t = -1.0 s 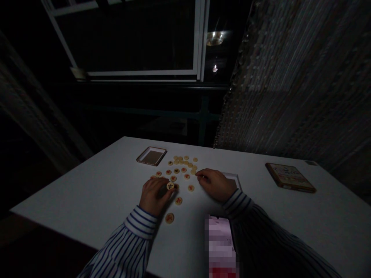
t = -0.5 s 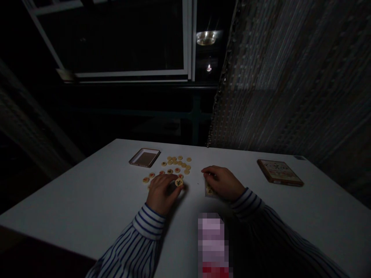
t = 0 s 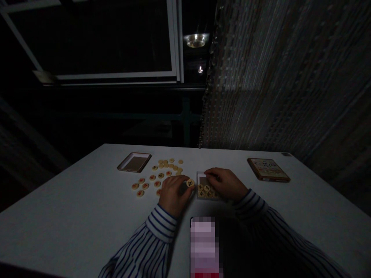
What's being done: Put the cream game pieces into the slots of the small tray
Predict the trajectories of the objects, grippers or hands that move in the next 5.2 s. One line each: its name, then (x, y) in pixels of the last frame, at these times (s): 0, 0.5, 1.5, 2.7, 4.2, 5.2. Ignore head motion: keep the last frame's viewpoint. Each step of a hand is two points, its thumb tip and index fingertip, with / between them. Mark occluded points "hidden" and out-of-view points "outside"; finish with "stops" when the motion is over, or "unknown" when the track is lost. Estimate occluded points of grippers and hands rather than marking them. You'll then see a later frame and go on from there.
round cream game piece with black character: (189, 183) (201, 175) (205, 183) (205, 179) (205, 179) (209, 177)
left hand: (192, 187)/(190, 179) (202, 177)/(201, 171) (207, 186)/(207, 178) (205, 180)/(204, 177) (203, 180)/(203, 177) (200, 180)/(201, 177)

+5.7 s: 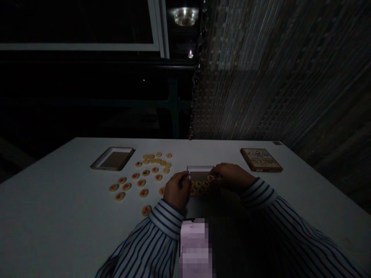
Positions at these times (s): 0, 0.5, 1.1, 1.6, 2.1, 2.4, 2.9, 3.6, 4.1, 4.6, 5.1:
right hand: (215, 182)/(211, 177) (216, 184)/(213, 179) (217, 183)/(213, 180) (217, 184)/(214, 182) (218, 184)/(213, 181) (217, 184)/(214, 182) (218, 185)/(214, 182) (216, 173)/(217, 175) (219, 184)/(212, 180) stops

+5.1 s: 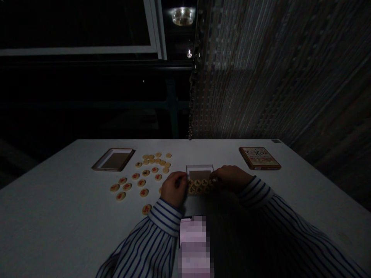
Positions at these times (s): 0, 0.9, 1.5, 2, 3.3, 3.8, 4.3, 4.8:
right hand: (216, 183)/(211, 180) (217, 183)/(212, 180) (217, 183)/(212, 179) (213, 166)/(213, 165) (178, 167)/(175, 164) (155, 160)/(154, 162) (145, 159)/(143, 161) (147, 160)/(146, 162)

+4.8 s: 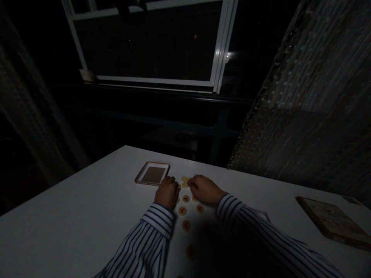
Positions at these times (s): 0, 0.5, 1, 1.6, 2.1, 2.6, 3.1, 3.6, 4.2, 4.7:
round cream game piece with black character: (179, 183) (180, 181) (186, 179) (212, 196) (236, 207) (248, 212) (252, 219) (254, 220) (258, 220) (264, 217)
left hand: (179, 187)/(179, 188) (180, 182)/(181, 178) (188, 182)/(185, 176) (218, 200)/(209, 190) (240, 213)/(233, 202) (253, 214)/(245, 206) (255, 220)/(250, 216) (253, 217)/(250, 211) (253, 217)/(251, 215) (238, 211)/(236, 208)
right hand: (192, 186)/(188, 186) (194, 184)/(189, 183) (206, 185)/(199, 182) (238, 202)/(226, 194) (263, 213)/(250, 204) (269, 214)/(255, 206) (263, 217)/(251, 211) (259, 225)/(248, 213) (259, 227)/(250, 216) (267, 222)/(259, 213)

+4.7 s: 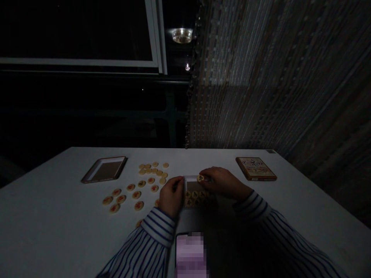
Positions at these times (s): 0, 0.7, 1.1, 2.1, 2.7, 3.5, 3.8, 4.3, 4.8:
round cream game piece with black character: (201, 178) (208, 183) (208, 185) stops
left hand: (183, 180)/(184, 178) (184, 186)/(186, 181) stops
right hand: (202, 182)/(200, 177) (208, 185)/(208, 182) (209, 185)/(208, 183) (211, 185)/(209, 184) stops

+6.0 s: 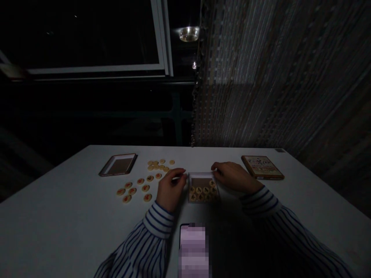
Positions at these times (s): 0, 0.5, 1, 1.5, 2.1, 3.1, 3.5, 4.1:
round cream game piece with black character: (150, 178) (150, 178) (150, 178) (150, 178) (150, 179) (152, 177) (151, 174) (149, 170)
left hand: (186, 175)/(186, 172) (150, 163)/(149, 160) (136, 165)/(137, 164) (140, 173)/(140, 168) (148, 179)/(149, 172) (151, 178)/(153, 174) (150, 176)/(151, 170) (149, 173)/(149, 166)
right hand: (216, 172)/(213, 170) (211, 170)/(207, 167) (205, 168)/(200, 164) (180, 153)/(177, 149) (157, 169)/(156, 166) (159, 175)/(158, 174) (160, 175)/(159, 174) (162, 173)/(160, 171)

